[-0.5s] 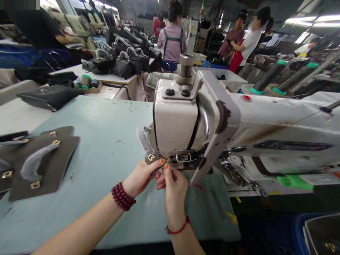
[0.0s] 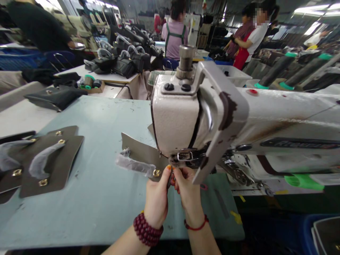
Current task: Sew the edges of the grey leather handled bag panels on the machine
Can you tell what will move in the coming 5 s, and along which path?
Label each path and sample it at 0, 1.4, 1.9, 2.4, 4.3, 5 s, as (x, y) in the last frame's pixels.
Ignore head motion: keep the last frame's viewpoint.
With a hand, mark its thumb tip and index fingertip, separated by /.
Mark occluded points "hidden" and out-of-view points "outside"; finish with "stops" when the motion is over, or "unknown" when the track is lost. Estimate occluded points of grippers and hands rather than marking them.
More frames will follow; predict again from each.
grey leather panel with wrapped handle: (140, 159) (140, 164) (141, 161) (143, 164) stops
grey leather panel with wrapped handle: (151, 130) (151, 130) (151, 130) (151, 130) (66, 153) (147, 76)
pink thread snips: (204, 187) (204, 187) (204, 187) (204, 187) (158, 165) (196, 187)
left hand: (171, 167)/(170, 176) (176, 167)/(174, 174) (175, 167)/(172, 171) (174, 169)/(175, 179) (93, 137)/(99, 156) (143, 111)/(149, 108)
right hand: (173, 166)/(174, 179) (216, 190)/(210, 191) (244, 195)/(235, 190) unknown

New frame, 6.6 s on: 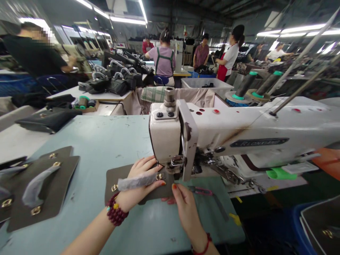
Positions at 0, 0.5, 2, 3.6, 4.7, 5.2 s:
grey leather panel with wrapped handle: (139, 184) (138, 185) (150, 169) (140, 178) (140, 197) (137, 194)
left hand: (163, 182)/(163, 170) (163, 178)/(160, 173) (154, 182)/(155, 178) (167, 171)/(166, 182) (167, 179)/(167, 193) unknown
right hand: (173, 184)/(166, 192) (176, 189)/(169, 189) (170, 172)/(164, 186) (170, 176)/(167, 181) (173, 184)/(169, 188) (161, 172)/(155, 179)

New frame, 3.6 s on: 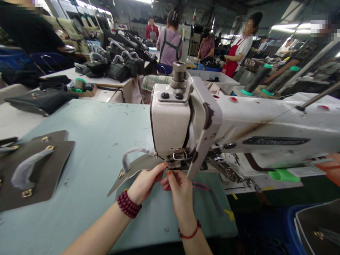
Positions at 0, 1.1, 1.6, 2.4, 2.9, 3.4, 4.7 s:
grey leather panel with wrapped handle: (137, 169) (135, 188) (133, 184) (166, 211) (150, 203) (150, 204) (161, 211)
left hand: (165, 164)/(163, 174) (166, 172)/(165, 186) unknown
right hand: (169, 169)/(165, 174) (171, 178)/(166, 181) (159, 164)/(153, 171) (167, 170)/(171, 183) (170, 185)/(167, 187) (170, 195)/(164, 194) (169, 199)/(167, 214)

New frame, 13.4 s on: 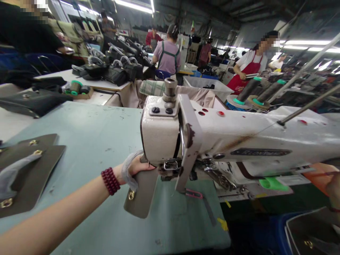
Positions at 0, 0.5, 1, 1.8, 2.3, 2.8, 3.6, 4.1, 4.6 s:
grey leather panel with wrapped handle: (143, 186) (150, 186) (149, 185) (150, 184) (151, 184) (154, 186) (153, 182) (153, 182) (149, 177)
left hand: (157, 166)/(162, 161) (157, 171)/(162, 167) (158, 170)/(162, 164) (158, 166)/(163, 159) (157, 172)/(161, 163) (162, 179)/(159, 170) (161, 171)/(159, 162) (160, 166)/(163, 160) (153, 162)/(156, 156)

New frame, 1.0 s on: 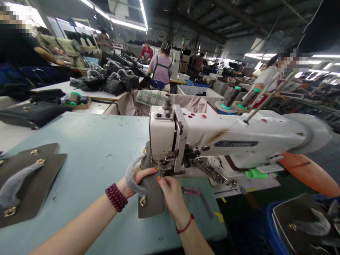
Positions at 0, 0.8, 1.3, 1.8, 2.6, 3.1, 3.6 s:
grey leather panel with wrapped handle: (151, 183) (152, 182) (153, 181) (155, 184) (154, 180) (154, 179) (151, 175)
left hand: (158, 169)/(161, 164) (158, 166)/(162, 159) (157, 170)/(160, 164) (162, 177)/(158, 170) (161, 169)/(159, 162) (161, 164)/(162, 159) (154, 162)/(156, 157)
right hand: (159, 177)/(160, 189) (159, 174)/(156, 186) (159, 178)/(159, 192) (171, 174)/(173, 186) (169, 173)/(172, 186) (164, 175)/(162, 186) (161, 180)/(158, 190)

